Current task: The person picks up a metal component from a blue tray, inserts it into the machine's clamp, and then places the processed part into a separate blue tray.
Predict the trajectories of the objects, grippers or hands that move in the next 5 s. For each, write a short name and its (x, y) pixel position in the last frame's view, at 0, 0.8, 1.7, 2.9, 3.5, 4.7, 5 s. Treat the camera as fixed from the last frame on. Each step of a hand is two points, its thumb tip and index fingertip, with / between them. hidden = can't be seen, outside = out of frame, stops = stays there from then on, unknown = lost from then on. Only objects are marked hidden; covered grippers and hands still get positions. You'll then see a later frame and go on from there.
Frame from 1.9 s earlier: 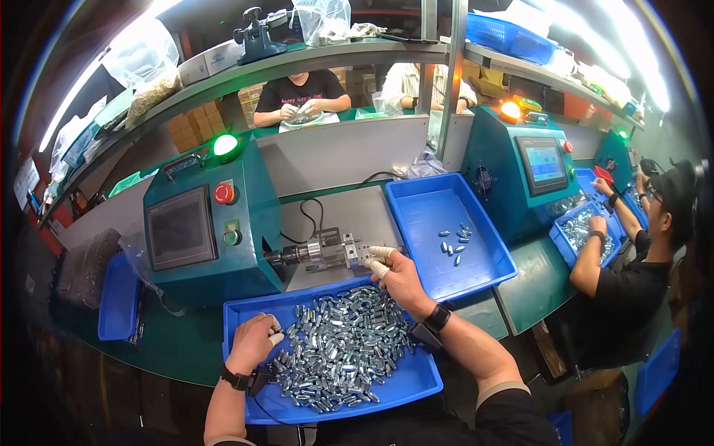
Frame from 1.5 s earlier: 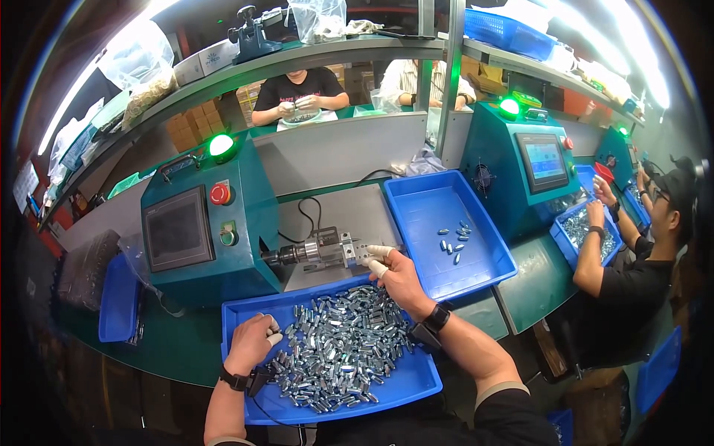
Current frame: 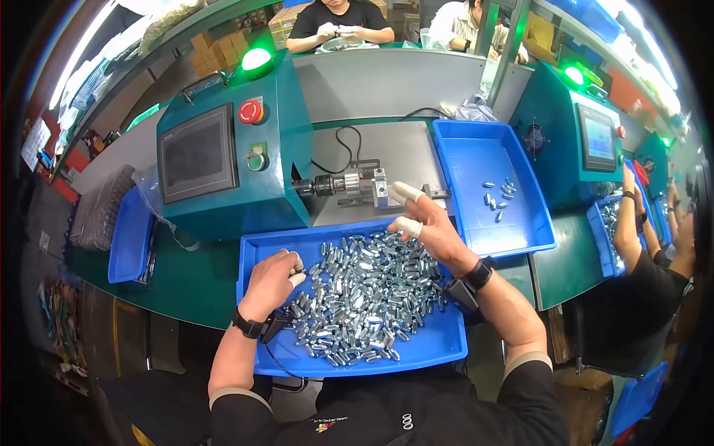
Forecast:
sliding metal clamp block: (384, 190) (370, 193) (391, 188) (397, 189) stops
small silver metal component: hidden hidden hidden (304, 249) (384, 207) (370, 173) (369, 174)
left hand: (302, 278)/(296, 270) (301, 281)/(296, 272) (304, 276)/(298, 269) (305, 258)/(306, 249) (380, 214)/(384, 203) (361, 177)/(369, 171) (361, 178)/(369, 172)
right hand: (396, 221)/(397, 183) (386, 220)/(383, 187) (397, 196)/(408, 166) (477, 204)/(487, 184) (476, 208)/(482, 193) stops

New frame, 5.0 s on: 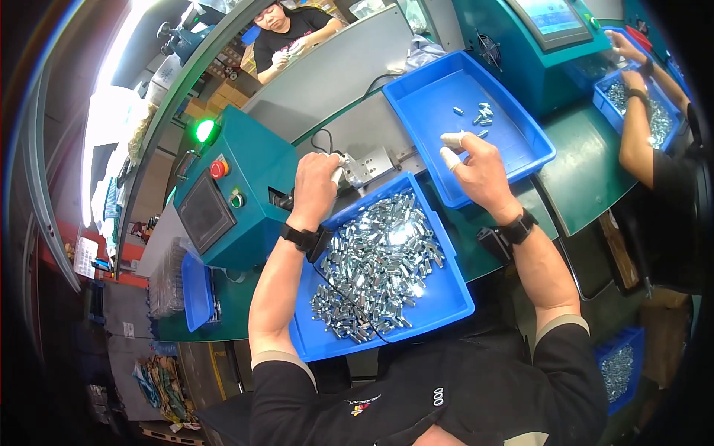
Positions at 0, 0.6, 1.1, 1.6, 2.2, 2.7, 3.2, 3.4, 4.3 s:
sliding metal clamp block: (365, 168) (355, 170) (339, 179) (346, 178) (346, 178) (356, 174) (366, 170) stops
left hand: (335, 171)/(339, 164) (320, 253)/(318, 241) (326, 261)/(324, 248) (329, 266)/(325, 252) (330, 267)/(326, 253) (335, 269)/(329, 257) (335, 265)/(329, 258) (336, 265)/(329, 258) (322, 261)/(317, 254)
right hand: (445, 151)/(444, 138) (375, 191)/(371, 149) (352, 197)/(348, 162) (359, 172)/(359, 155) (355, 165)/(361, 150) (348, 162)/(361, 139) (373, 141)/(374, 121) (432, 119)/(440, 95) (415, 164)/(416, 146)

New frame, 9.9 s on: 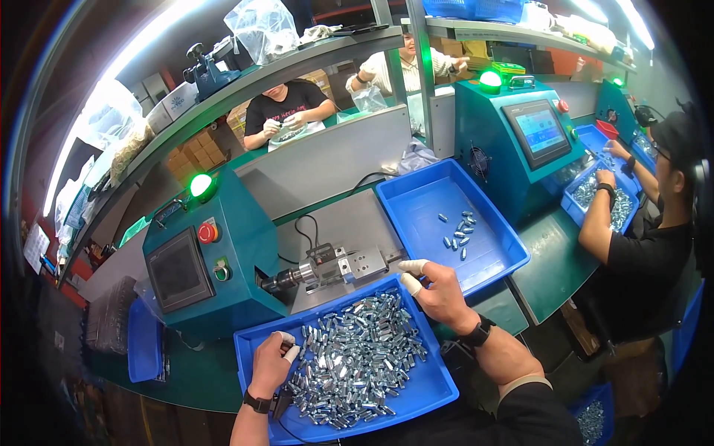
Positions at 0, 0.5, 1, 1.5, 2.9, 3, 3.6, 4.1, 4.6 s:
small silver metal component: (286, 347) (288, 336) (286, 348) (286, 346) (288, 345) (286, 344) (327, 293) (338, 255) (332, 254)
left hand: (297, 350)/(290, 343) (290, 344)/(286, 336) (292, 354)/(289, 345) (290, 352)/(288, 344) (290, 350)/(288, 341) (292, 348)/(291, 339) (324, 295)/(324, 288) (332, 259)/(334, 250) (331, 258)/(336, 249)
right hand: (403, 278)/(401, 266) (408, 261)/(405, 251) (403, 275)/(402, 263) (400, 276)/(399, 264) (398, 275)/(397, 263) stops

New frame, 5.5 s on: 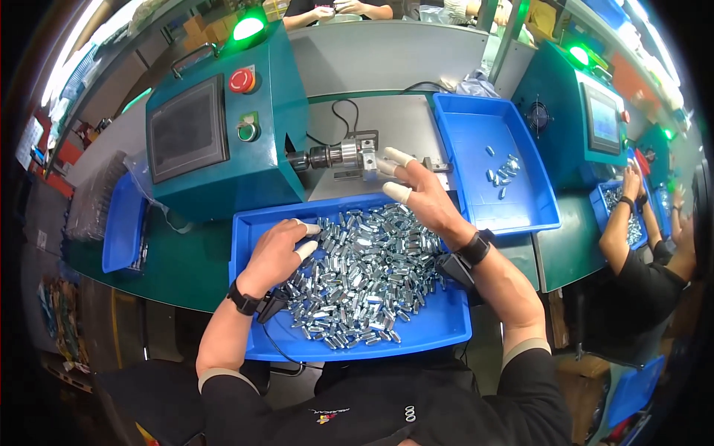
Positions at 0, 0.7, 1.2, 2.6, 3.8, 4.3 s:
sliding metal clamp block: (373, 162) (370, 162) (372, 161) (398, 163) stops
small silver metal component: hidden hidden hidden (324, 228) (377, 144) (372, 147)
left hand: (314, 246)/(317, 231) (313, 252)/(319, 234) (314, 252)/(320, 234) (323, 237)/(327, 222) (374, 148)/(375, 139) (368, 151)/(374, 143)
right hand: (385, 189)/(387, 150) (391, 183)/(393, 152) (391, 181)/(395, 146) (468, 176)/(480, 152) (468, 186)/(474, 171) (469, 186)/(474, 169)

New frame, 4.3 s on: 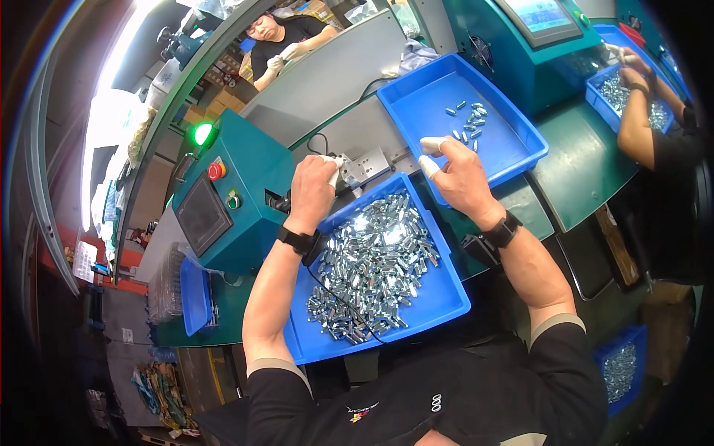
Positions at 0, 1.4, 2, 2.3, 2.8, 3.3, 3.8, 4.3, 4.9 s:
sliding metal clamp block: (361, 169) (333, 181) (332, 178) (356, 169) stops
left hand: (337, 171)/(338, 163) (328, 260)/(326, 247) (329, 260)/(327, 247) (330, 263)/(328, 249) (331, 262)/(329, 249) (329, 260)/(327, 248) (333, 265)/(330, 256) stops
right hand: (426, 160)/(425, 143) (349, 189)/(349, 166) (350, 187)/(350, 166) (359, 164)/(366, 144) (348, 163)/(357, 142) (427, 112)/(430, 84) (426, 166)/(426, 151) (424, 169)/(422, 158) (391, 157)/(389, 145)

